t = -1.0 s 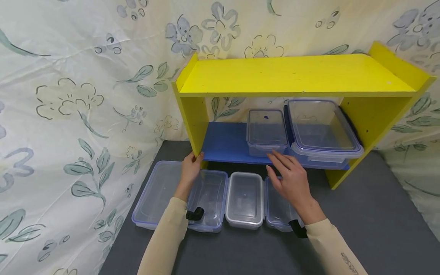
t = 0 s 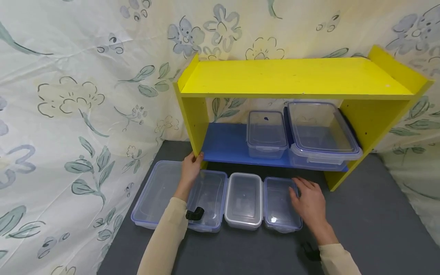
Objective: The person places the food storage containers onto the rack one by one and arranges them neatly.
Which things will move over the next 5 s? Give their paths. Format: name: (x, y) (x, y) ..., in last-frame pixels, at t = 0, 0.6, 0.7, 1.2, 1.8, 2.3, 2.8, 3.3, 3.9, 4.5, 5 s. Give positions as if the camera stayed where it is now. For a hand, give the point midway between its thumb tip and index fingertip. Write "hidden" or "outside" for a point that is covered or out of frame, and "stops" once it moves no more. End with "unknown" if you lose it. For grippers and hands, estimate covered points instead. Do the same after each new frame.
small clear container with blue-rimmed lid: (282, 204) (282, 204) (282, 204) (283, 203) (284, 203) (284, 203) (285, 200) (285, 200) (272, 195) (253, 188) (240, 182)
right hand: (294, 184) (301, 192) (300, 194) (300, 207) (300, 211) (302, 213) (306, 213) (306, 214) (296, 209) (276, 201) (263, 195)

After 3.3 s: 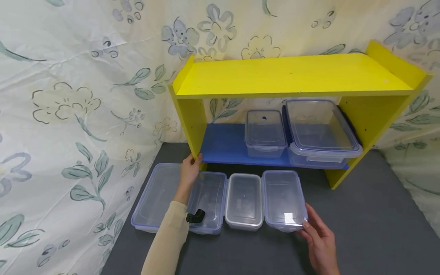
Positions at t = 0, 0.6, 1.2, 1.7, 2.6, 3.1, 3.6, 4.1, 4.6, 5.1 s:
small clear container with blue-rimmed lid: (285, 200) (271, 196) (251, 189) (239, 184) (229, 173) (227, 166) (226, 157) (226, 150) (226, 148) (226, 146)
right hand: (307, 213) (296, 209) (276, 201) (262, 195) (249, 182) (243, 177) (241, 168) (239, 160) (233, 163) (219, 166)

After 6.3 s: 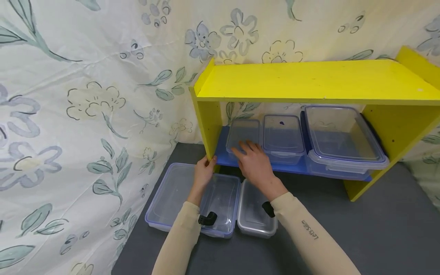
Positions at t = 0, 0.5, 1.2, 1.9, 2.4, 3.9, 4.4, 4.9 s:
clear container with white-rimmed lid: (256, 209) (256, 209) (256, 209) (256, 209) (256, 209) (261, 207) (267, 211) (281, 208)
right hand: (236, 155) (237, 154) (250, 163) (270, 182) (277, 197) (277, 215) (286, 218) (303, 221)

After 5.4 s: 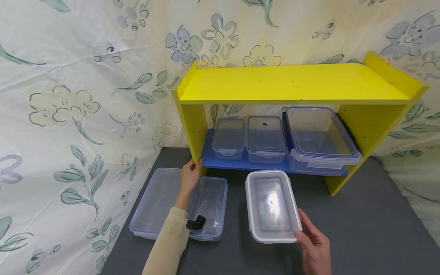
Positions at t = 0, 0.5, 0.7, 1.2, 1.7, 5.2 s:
clear container with white-rimmed lid: (273, 207) (288, 203) (293, 199) (318, 185) (330, 174) (393, 79)
right hand: (300, 220) (318, 221) (324, 219) (349, 214) (363, 205) (429, 74)

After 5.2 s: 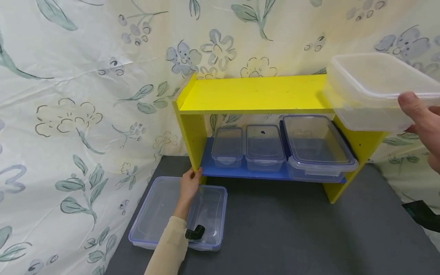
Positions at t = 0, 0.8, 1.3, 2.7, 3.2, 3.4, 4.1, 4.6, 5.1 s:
clear container with white-rimmed lid: (382, 90) (373, 83) (374, 78) (368, 73) stops
right hand: (415, 85) (424, 68) (420, 66) (403, 73) (372, 111) (362, 125) (293, 168) (257, 188) (236, 212)

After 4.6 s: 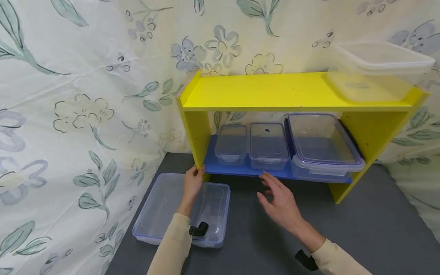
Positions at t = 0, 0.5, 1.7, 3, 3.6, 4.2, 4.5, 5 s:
medium clear container with blue-rimmed lid: (210, 214) (210, 214) (209, 214) (229, 217) (242, 219) (252, 218) (262, 215) (282, 207)
right hand: (260, 186) (239, 210) (221, 226) (249, 223) (264, 229) (279, 232) (291, 231) (313, 228)

